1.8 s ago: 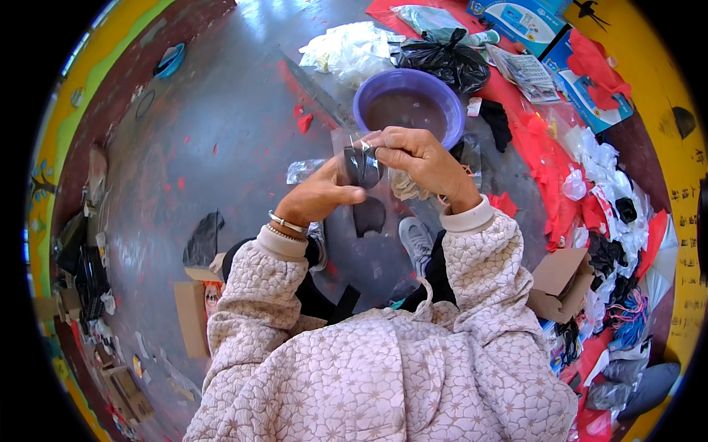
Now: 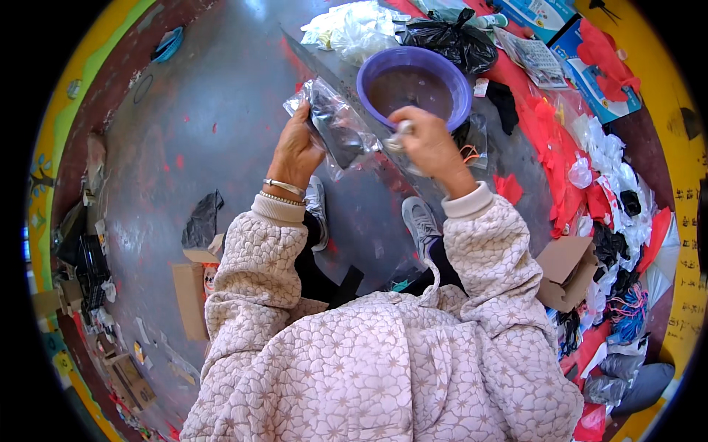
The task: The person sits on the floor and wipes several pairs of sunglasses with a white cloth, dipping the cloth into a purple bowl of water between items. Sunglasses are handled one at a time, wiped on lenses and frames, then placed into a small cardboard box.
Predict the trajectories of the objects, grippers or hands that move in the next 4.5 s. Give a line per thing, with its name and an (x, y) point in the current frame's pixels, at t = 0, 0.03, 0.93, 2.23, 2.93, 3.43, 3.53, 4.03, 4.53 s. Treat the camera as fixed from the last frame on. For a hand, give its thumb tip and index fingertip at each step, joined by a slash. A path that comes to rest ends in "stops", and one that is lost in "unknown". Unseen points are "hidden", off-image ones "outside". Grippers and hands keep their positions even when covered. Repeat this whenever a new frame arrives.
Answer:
black sunglasses in clear plastic sleeve: (333, 125) (333, 123) (340, 126) (369, 144) (363, 139) (355, 134) (363, 132) (366, 145) (342, 123)
white cloth: (398, 138) (409, 135) (383, 165) (451, 86) (401, 115) (346, 140) (344, 144) (400, 91) (349, 189)
left hand: (303, 100)/(325, 98) (303, 99)/(325, 96) (327, 98)/(354, 88) (359, 117)/(399, 107) (355, 120)/(390, 116) (332, 112)/(370, 103) (348, 107)/(377, 96) (351, 120)/(387, 110) (329, 107)/(362, 92)
right hand: (393, 132)/(392, 123) (408, 125)/(409, 118) (366, 132)/(371, 120) (454, 79)/(458, 68) (442, 75)/(422, 65) (374, 124)/(371, 78) (346, 158)/(342, 120) (413, 90)/(406, 92) (360, 188)/(356, 180)

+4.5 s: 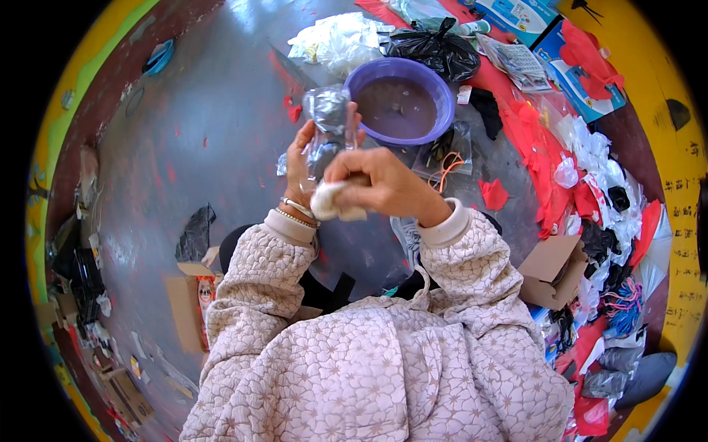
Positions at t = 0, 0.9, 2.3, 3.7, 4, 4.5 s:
black sunglasses in clear plastic sleeve: (327, 136) (342, 135) (313, 130) (362, 131) (494, 144) (583, 278)
white cloth: (335, 200) (390, 194) (410, 136) (380, 186) (476, 213) (569, 310)
left hand: (314, 121)/(346, 105) (344, 135)/(356, 112) (309, 116)/(310, 112) (363, 142)/(368, 121) (504, 171)/(504, 109) (449, 157)/(454, 153)
right hand: (346, 199)/(341, 191) (381, 174)/(379, 171) (416, 124)/(419, 122) (377, 153)/(382, 137) (494, 179)/(499, 167) (579, 289)/(574, 296)

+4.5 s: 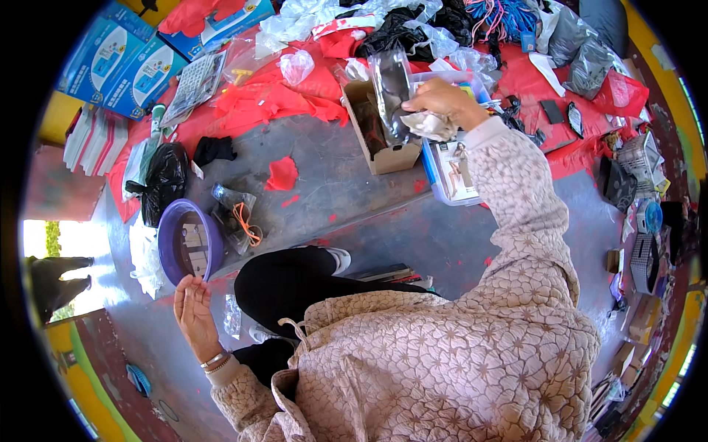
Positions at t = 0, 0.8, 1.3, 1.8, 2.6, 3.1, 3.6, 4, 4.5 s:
white cloth: (430, 125) (383, 141) (395, 119) (274, 217) (288, 205) (242, 222) (211, 284) (199, 310) (174, 273)
orange-framed sunglasses: (247, 224) (247, 224) (247, 224) (247, 224) (269, 202) (213, 223) (195, 301) (190, 321) (188, 340)
left hand: (187, 291)/(188, 278) (205, 306)/(207, 297) (192, 296)/(196, 287) (182, 302)/(183, 293) (188, 303)/(190, 295) (190, 296)/(192, 288) (185, 297)/(192, 282) (180, 309)/(183, 288) (174, 326)/(184, 321)
right hand: (402, 107)/(415, 111) (379, 124)/(380, 123) (376, 107)/(383, 97) (252, 211)/(266, 205) (277, 200)/(281, 199) (221, 216)/(216, 218) (191, 287)/(191, 291) (180, 316)/(179, 319) (153, 265)/(158, 267)

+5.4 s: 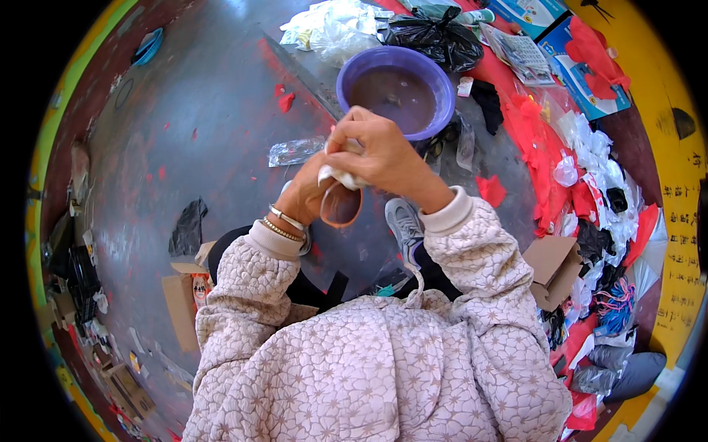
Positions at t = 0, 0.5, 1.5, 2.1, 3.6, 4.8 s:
white cloth: (342, 173) (338, 163) (366, 163) (387, 117) (334, 146) (322, 154)
orange-framed sunglasses: (341, 193) (348, 202) (286, 138) (319, 148) (296, 166) (327, 174)
left hand: (353, 160)/(360, 151) (370, 178)/(378, 172) (283, 119)/(284, 129) (315, 132)/(324, 127) (291, 127)/(319, 127) (334, 152)/(340, 146)
right hand: (333, 157)/(336, 152) (346, 132)/(343, 124) (361, 151)/(367, 147) (405, 88)/(389, 86) (348, 134)/(334, 115) (324, 163)/(322, 152)

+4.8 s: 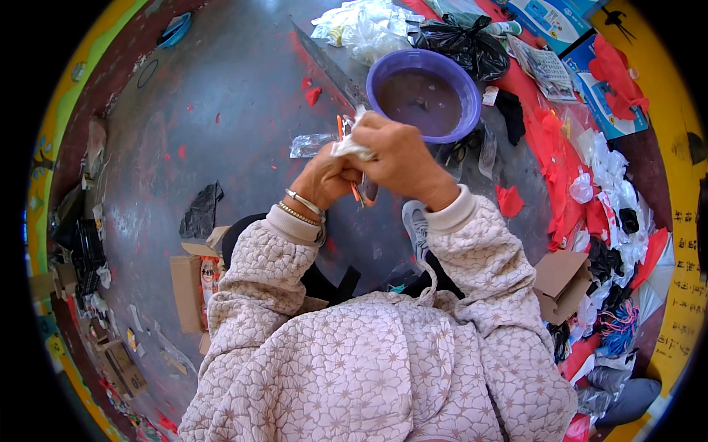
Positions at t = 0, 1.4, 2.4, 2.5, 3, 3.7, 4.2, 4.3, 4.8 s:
white cloth: (353, 144) (366, 136) (383, 171) (383, 171) (399, 132) (366, 132) (420, 127) (423, 119) (390, 141)
orange-framed sunglasses: (353, 166) (326, 115) (344, 123) (343, 123) (296, 110) (339, 129) (358, 157) (352, 152) (356, 140)
left hand: (361, 145)/(368, 139) (336, 116)/(344, 108) (343, 111)/(355, 102) (343, 112)/(355, 103) (298, 93)/(312, 92) (340, 111)/(347, 110) (365, 140)/(369, 151) (366, 138)/(369, 143) (381, 128)/(374, 112)
right hand: (354, 152)/(352, 141) (356, 150)/(368, 130) (375, 132)/(373, 151) (374, 132)/(374, 152) (391, 107)/(385, 116) (358, 141)/(369, 146) (436, 82)/(420, 83) (443, 80)/(427, 81) (386, 105)/(376, 116)

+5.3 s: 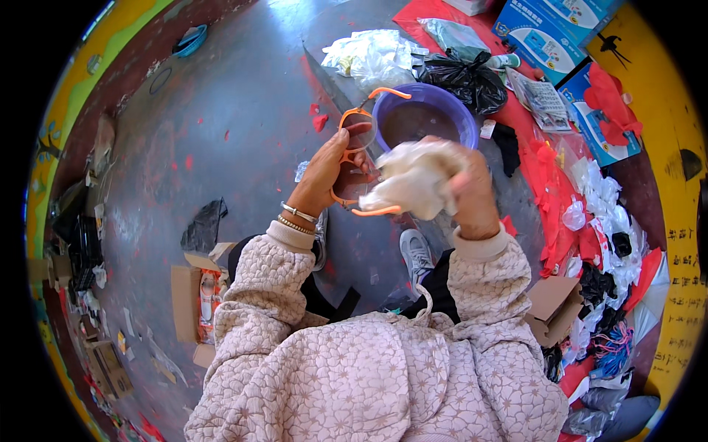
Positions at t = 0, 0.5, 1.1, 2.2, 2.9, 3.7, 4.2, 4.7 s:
white cloth: (414, 179) (381, 134) (377, 169) (434, 133) (438, 160) (420, 147) (426, 157) (414, 149)
orange-framed sunglasses: (354, 158) (368, 176) (360, 170) (359, 168) (377, 185) (363, 173) (358, 168) (384, 183)
left hand: (342, 129)/(367, 129) (362, 145)/(382, 146) (350, 139)/(373, 143) (348, 141)/(370, 142) (370, 152)/(390, 160) (365, 146)/(382, 148) (357, 142)/(370, 145) (375, 149)/(398, 154)
right hand: (450, 172)/(424, 153) (365, 157)/(374, 137) (380, 166)/(376, 159) (425, 141)/(424, 132) (441, 115)/(428, 139) (398, 166)/(417, 139) (401, 191)/(425, 158) (380, 162)/(419, 153)

